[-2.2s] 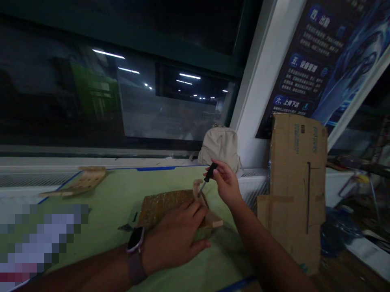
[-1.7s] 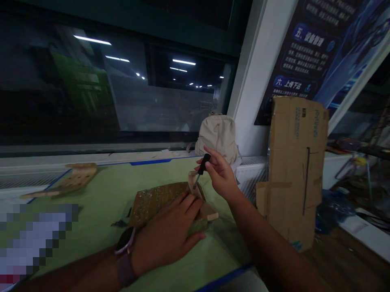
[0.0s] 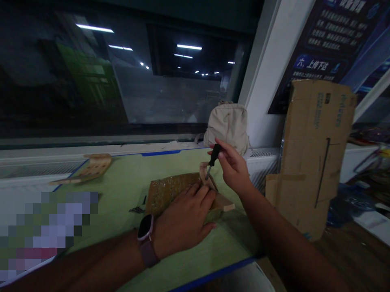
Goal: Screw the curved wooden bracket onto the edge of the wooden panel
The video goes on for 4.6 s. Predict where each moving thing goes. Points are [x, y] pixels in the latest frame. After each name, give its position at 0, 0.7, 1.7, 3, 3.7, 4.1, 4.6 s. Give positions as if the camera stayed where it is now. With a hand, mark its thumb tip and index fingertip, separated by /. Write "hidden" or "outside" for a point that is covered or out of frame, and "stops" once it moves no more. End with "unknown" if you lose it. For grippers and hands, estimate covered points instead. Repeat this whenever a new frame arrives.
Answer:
right hand: [218, 153]/[212, 140] [211, 157]/[210, 142] [211, 157]/[211, 146] [217, 152]/[220, 145] [217, 157]/[214, 141] [218, 155]/[220, 148] [217, 153]/[217, 145]

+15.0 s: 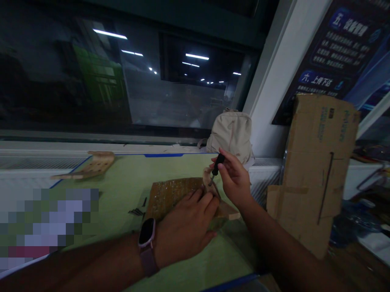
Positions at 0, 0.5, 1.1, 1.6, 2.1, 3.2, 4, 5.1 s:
right hand: [219, 164]/[219, 151] [215, 166]/[216, 153] [218, 162]/[219, 152] [219, 162]/[222, 154] [220, 161]/[224, 157] [220, 161]/[227, 156] [218, 164]/[222, 157] [221, 161]/[226, 156]

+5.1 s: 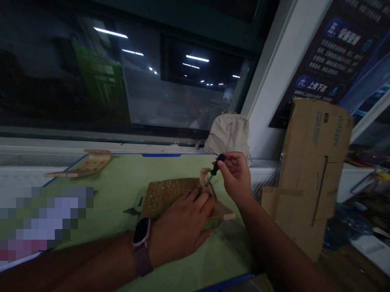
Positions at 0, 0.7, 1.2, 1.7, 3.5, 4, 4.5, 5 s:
right hand: [217, 161]/[223, 157] [218, 159]/[222, 155] [216, 162]/[222, 157] [215, 162]/[222, 157] [211, 165]/[213, 156] [205, 167]/[211, 155] [211, 164]/[219, 156] [216, 161]/[222, 155]

